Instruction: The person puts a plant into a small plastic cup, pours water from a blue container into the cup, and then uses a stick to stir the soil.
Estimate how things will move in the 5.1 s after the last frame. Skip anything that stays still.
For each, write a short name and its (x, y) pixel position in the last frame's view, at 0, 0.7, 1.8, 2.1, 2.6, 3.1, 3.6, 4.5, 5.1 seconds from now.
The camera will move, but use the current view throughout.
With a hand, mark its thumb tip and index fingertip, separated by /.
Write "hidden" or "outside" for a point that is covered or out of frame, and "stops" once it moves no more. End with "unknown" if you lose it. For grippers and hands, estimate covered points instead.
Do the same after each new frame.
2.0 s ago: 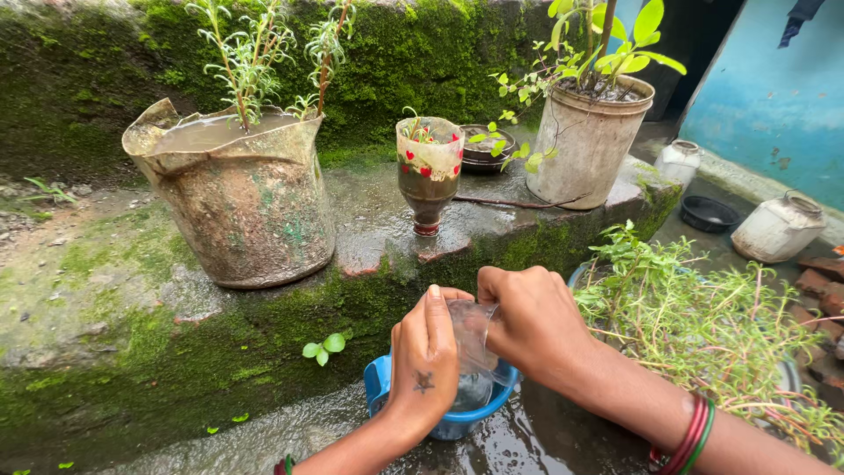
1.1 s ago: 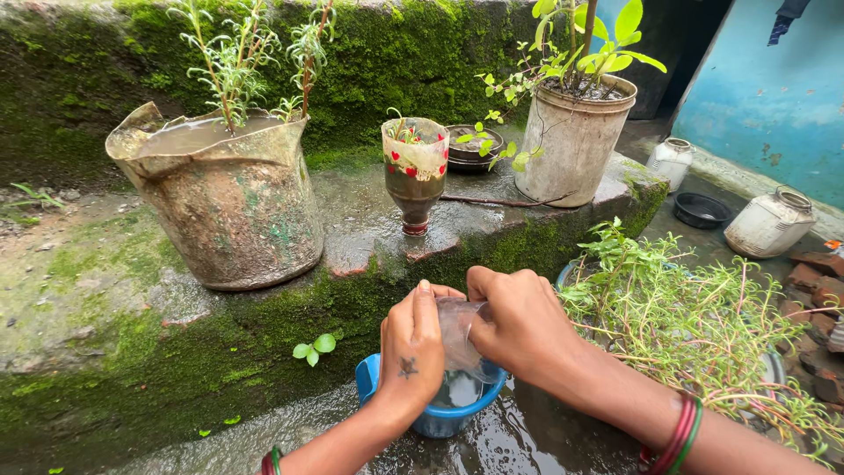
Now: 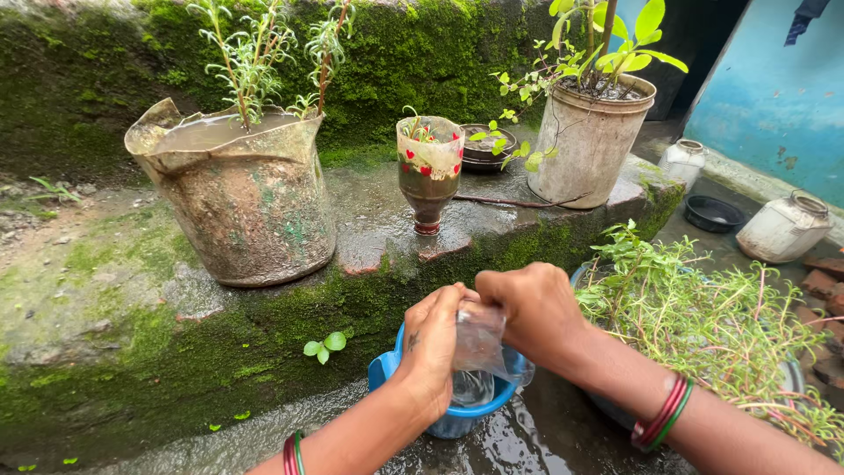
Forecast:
clear plastic cup: (483, 340) (476, 330) (456, 298) (448, 301) (463, 360) (445, 377) (448, 318) (455, 328) (466, 338)
left hand: (459, 286)/(477, 300) (456, 273)/(474, 288) (437, 245)/(439, 252) (466, 271)/(443, 257) (455, 310)/(451, 313) (431, 311)/(437, 307) (472, 357)/(453, 275) (477, 319)/(457, 282) (470, 301)/(428, 230)
right hand: (466, 308)/(494, 303) (470, 299)/(474, 290) (455, 299)/(441, 299) (469, 311)/(453, 316) (470, 335)/(468, 325) (445, 361)/(442, 358) (483, 345)/(477, 318) (465, 248)/(451, 279) (459, 280)/(457, 285)

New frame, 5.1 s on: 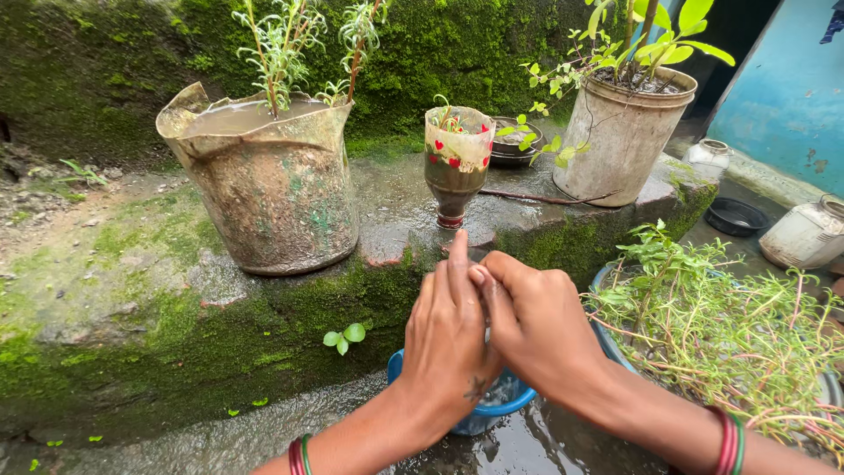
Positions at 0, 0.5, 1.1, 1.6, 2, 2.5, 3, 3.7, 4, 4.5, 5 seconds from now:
clear plastic cup: (491, 336) (477, 312) (480, 333) (486, 301) (493, 307) (480, 315) (458, 374) (480, 333) (504, 337) (458, 326) (473, 336)
left hand: (495, 299)/(456, 225) (519, 338)/(514, 272) (506, 364)/(535, 299) (528, 331)/(510, 258) (433, 262)/(475, 264) (425, 237)/(458, 266) (470, 286)/(474, 292) (502, 345)/(492, 282) (494, 374)/(511, 292) (481, 309)/(438, 265) (490, 344)/(473, 279)
right hand: (485, 277)/(482, 282) (494, 307)/(492, 311) (505, 311)/(515, 322) (510, 312)/(504, 315) (507, 313)/(502, 314) (494, 326)/(497, 325) (449, 376)/(433, 366) (519, 323)/(501, 271) (509, 308)/(484, 306) (514, 242)/(501, 263) (498, 324)/(488, 321)

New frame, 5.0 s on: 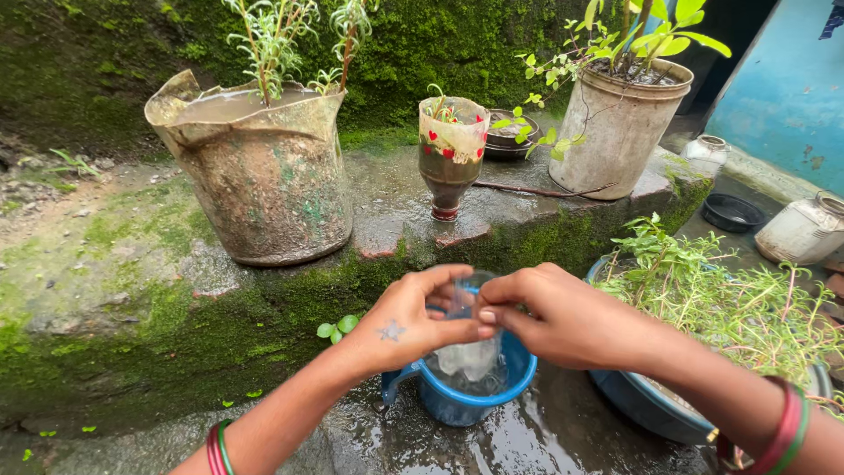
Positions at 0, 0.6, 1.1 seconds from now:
clear plastic cup: (467, 330) (452, 368) (468, 319)
left hand: (483, 337)/(467, 273) (434, 313)/(456, 286) (480, 369)/(464, 263)
right hand: (492, 317)/(482, 314) (443, 359)/(445, 356) (492, 357)/(477, 345)

